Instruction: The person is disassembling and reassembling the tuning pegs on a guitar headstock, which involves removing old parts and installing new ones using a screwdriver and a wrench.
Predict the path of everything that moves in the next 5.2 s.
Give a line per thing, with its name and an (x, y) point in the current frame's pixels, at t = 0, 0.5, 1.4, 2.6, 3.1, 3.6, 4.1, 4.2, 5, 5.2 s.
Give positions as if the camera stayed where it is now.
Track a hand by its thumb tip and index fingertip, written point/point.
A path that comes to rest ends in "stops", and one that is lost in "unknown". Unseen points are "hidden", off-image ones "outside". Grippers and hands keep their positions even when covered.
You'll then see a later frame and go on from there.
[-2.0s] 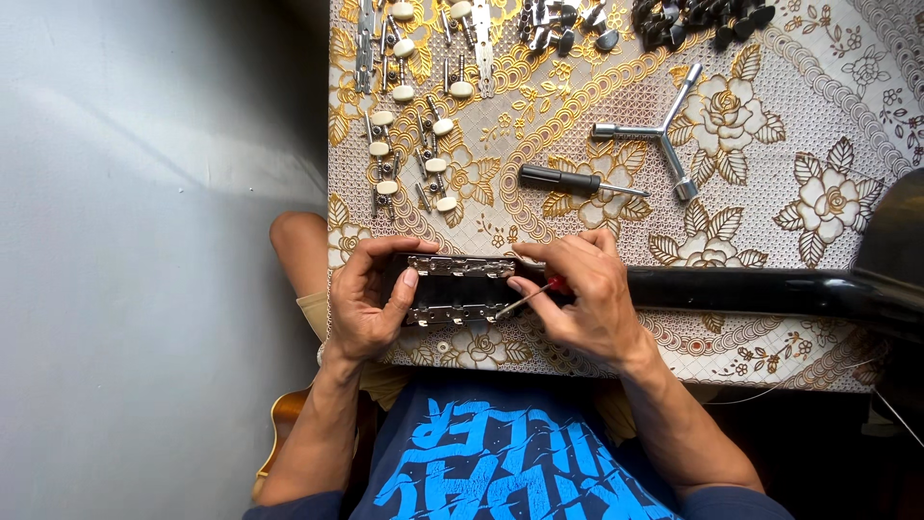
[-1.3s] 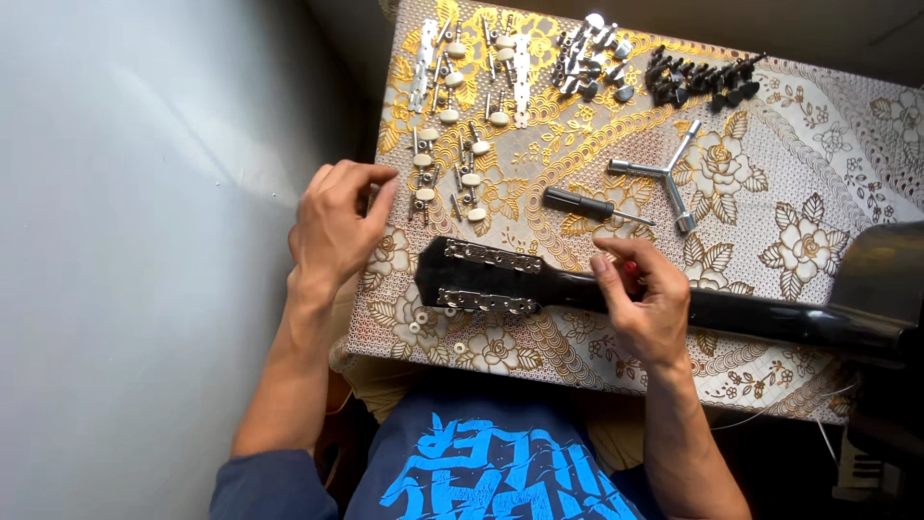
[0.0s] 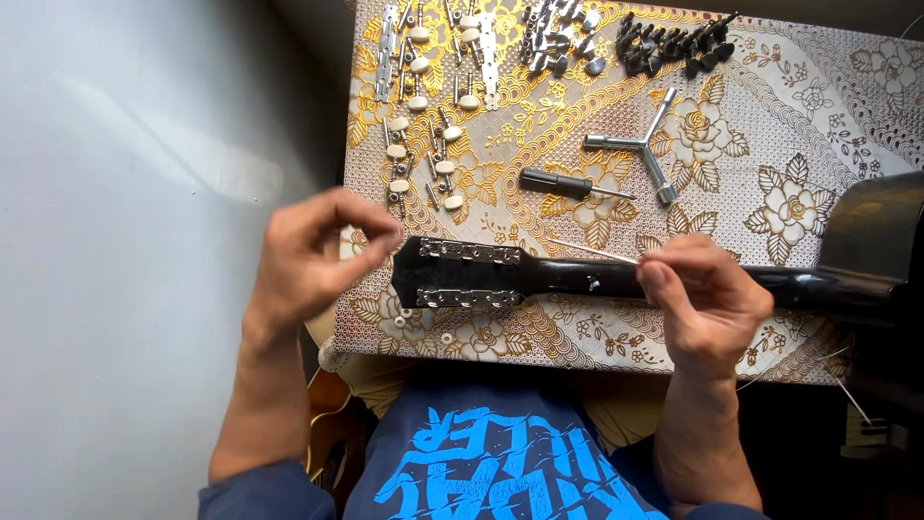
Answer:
red-handled screwdriver: (640, 264) (575, 328) (557, 280) hidden hidden hidden (523, 254) (522, 259) (508, 258) (510, 258)
black guitar: (772, 287) (772, 287) (772, 287) (726, 307) (726, 307) (730, 312) (749, 317) (759, 322) (754, 316) (761, 315)
tiny metal screw: (400, 234) (464, 313) (499, 269) hidden hidden hidden hidden hidden hidden hidden
left hand: (397, 233)/(387, 224) (457, 317)/(446, 301) (490, 262)/(511, 240) (490, 254)/(494, 242) (489, 254)/(492, 246) (487, 258)/(496, 245) (447, 246)/(451, 223) (431, 241)/(427, 220) (431, 265)/(439, 235) (435, 260)/(440, 238)
right hand: (645, 264)/(652, 254) (588, 332)/(590, 326) (545, 267)/(554, 268) (503, 257)/(517, 264) (505, 261)/(520, 268) (505, 259)/(517, 263) (538, 261)/(538, 247) (532, 259)/(545, 269) (506, 262)/(536, 260) (510, 257)/(536, 259)

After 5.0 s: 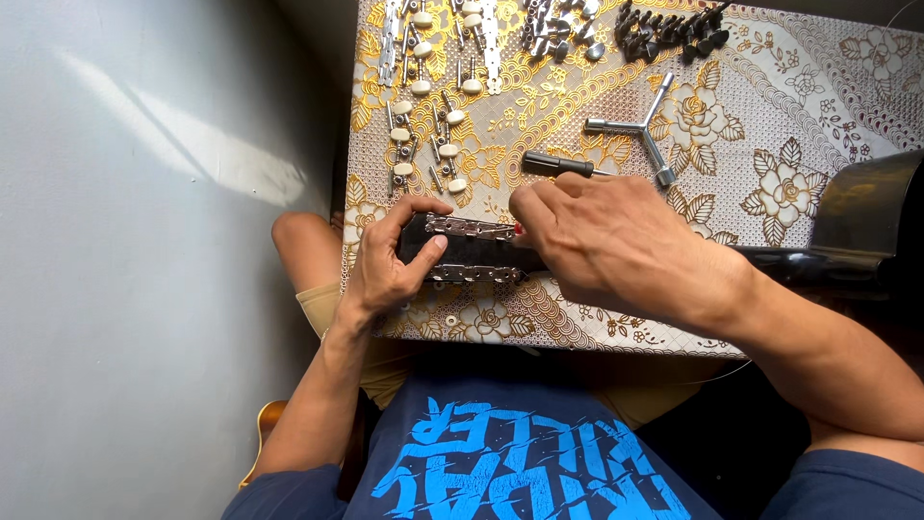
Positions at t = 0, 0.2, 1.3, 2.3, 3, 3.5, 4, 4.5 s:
red-handled screwdriver: (518, 228) (520, 229) (526, 220) (457, 207) (454, 207) (451, 205) (444, 208) (467, 194)
black guitar: (765, 266) (771, 265) (772, 207) (774, 141) (778, 158) (644, 257) (655, 263) (664, 266)
left hand: (440, 241)/(447, 211) (444, 236)/(448, 214) (438, 235)/(441, 214) (428, 229)/(432, 210) (426, 229)/(428, 213) (426, 221)/(425, 206) stops
right hand: (516, 232)/(545, 231) (521, 226)/(545, 230) (551, 237)/(548, 228) (488, 218)/(473, 209) (479, 212)/(468, 209) (483, 205)/(488, 200) (480, 216)/(485, 212) (478, 206)/(501, 194)

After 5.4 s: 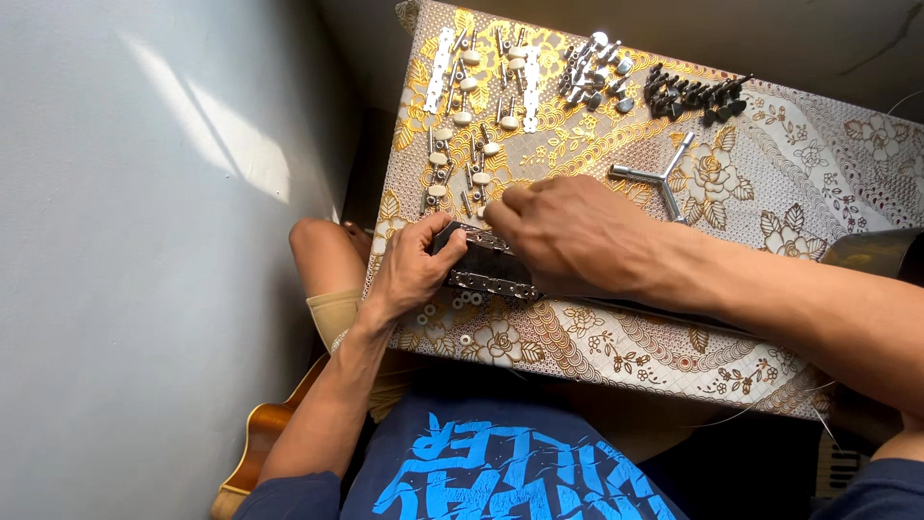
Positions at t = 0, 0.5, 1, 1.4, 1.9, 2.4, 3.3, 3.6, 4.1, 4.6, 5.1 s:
black guitar: (686, 316) (686, 309) (683, 307) (682, 313) (683, 315) (674, 317) (877, 252) (677, 312) stops
right hand: (523, 245)/(519, 241) (512, 239)/(504, 232) (520, 242)/(524, 237) (522, 243)/(529, 236) (515, 242)/(524, 234) (504, 247)/(513, 239) (527, 245)/(526, 238) (528, 253)/(520, 250) (518, 241)/(507, 234) (498, 256)/(527, 256) (490, 252)/(526, 237)

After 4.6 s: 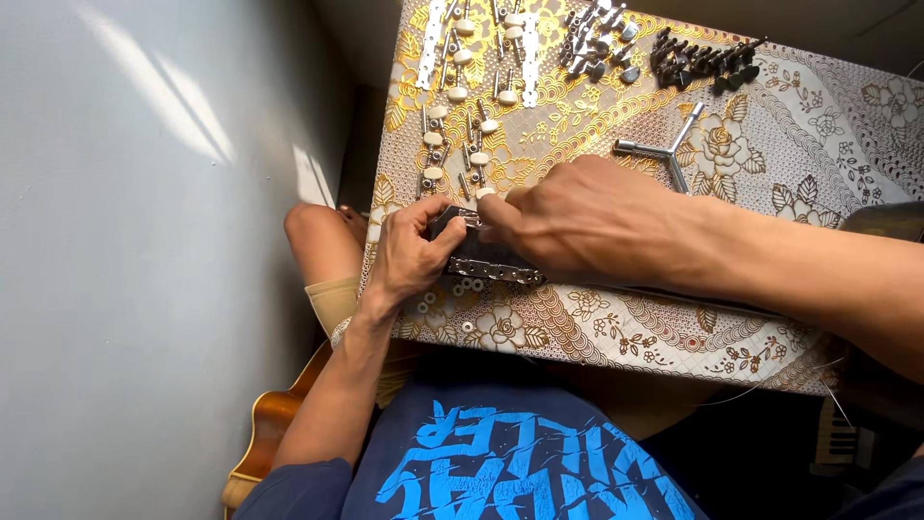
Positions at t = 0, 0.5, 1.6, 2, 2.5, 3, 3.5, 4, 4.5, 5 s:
red-handled screwdriver: (482, 224) (491, 218) (481, 220) (482, 217) (563, 227) (570, 236) (562, 242) (559, 236) (536, 230) (542, 233)
black guitar: (686, 298) (686, 292) (678, 292) (770, 283) (803, 310) (795, 306) (795, 304) (872, 298) (865, 296) (879, 271)
left hand: (463, 219)/(461, 231) (460, 218)/(453, 233) (465, 219)/(445, 247) (464, 219)/(449, 246) (471, 219)/(463, 243) (471, 216)/(462, 240) (469, 218)/(461, 242) (477, 215)/(482, 203) (518, 231)/(486, 222) (518, 235)/(490, 224)
right hand: (500, 241)/(531, 240) (492, 237)/(529, 220) (511, 220)/(527, 228) (512, 215)/(521, 227) (573, 219)/(578, 230) (579, 231)/(591, 236) (562, 238)/(584, 239) (553, 251)/(598, 245) (553, 252)/(574, 241) (570, 244)/(575, 241)

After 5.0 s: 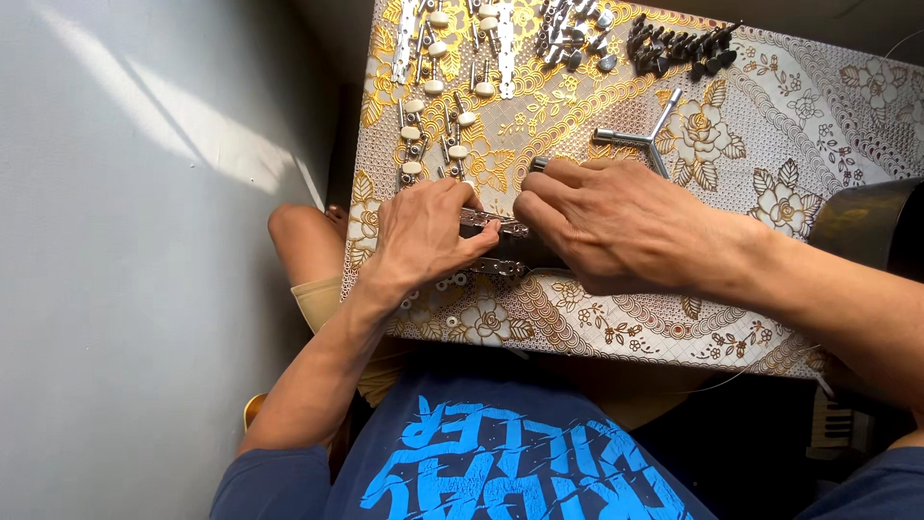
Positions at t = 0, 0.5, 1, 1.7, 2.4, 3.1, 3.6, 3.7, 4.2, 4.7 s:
red-handled screwdriver: (517, 221) (522, 223) (527, 222) (521, 224) (515, 224) (520, 214) (535, 226) (561, 216) (571, 237) (571, 239)
black guitar: (852, 246) (849, 247) (853, 248) (850, 252) (862, 231) (810, 262) (801, 292) (802, 293) (777, 291) (773, 290)
left hand: (497, 225)/(470, 216) (495, 222)/(470, 215) (497, 222)/(472, 215) (499, 221)/(468, 214) (497, 221)/(480, 216) (500, 220)/(479, 215) (500, 224)/(490, 216) (504, 228)/(504, 216) (499, 233)/(523, 224) (500, 234)/(522, 231)
right hand: (545, 231)/(550, 227) (532, 241)/(559, 239) (548, 232)/(560, 237) (539, 223)/(561, 229) (545, 229)/(556, 219) (563, 242)/(550, 237) (565, 231)/(564, 232) (583, 224)/(581, 222) (585, 233)/(589, 242) (577, 235)/(581, 243)

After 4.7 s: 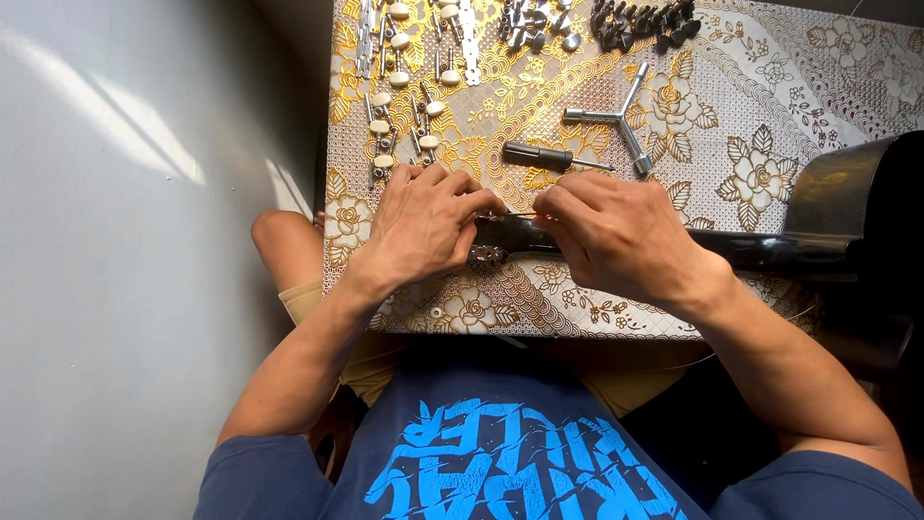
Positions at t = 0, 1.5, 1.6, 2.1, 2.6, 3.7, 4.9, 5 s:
black guitar: (744, 251) (820, 245) (821, 238) (819, 230) (818, 228) (814, 231) (786, 243) (773, 246)
left hand: (472, 218)/(495, 214) (498, 221)/(492, 206) (498, 221)/(492, 207) (498, 217)/(491, 203) (499, 221)/(483, 207) stops
right hand: (543, 210)/(547, 218) (537, 213)/(553, 203) (539, 209)/(558, 199) (550, 205)/(567, 195) (527, 214)/(563, 209) (525, 215)/(569, 203) (527, 230)/(551, 221) (547, 209)/(566, 219)

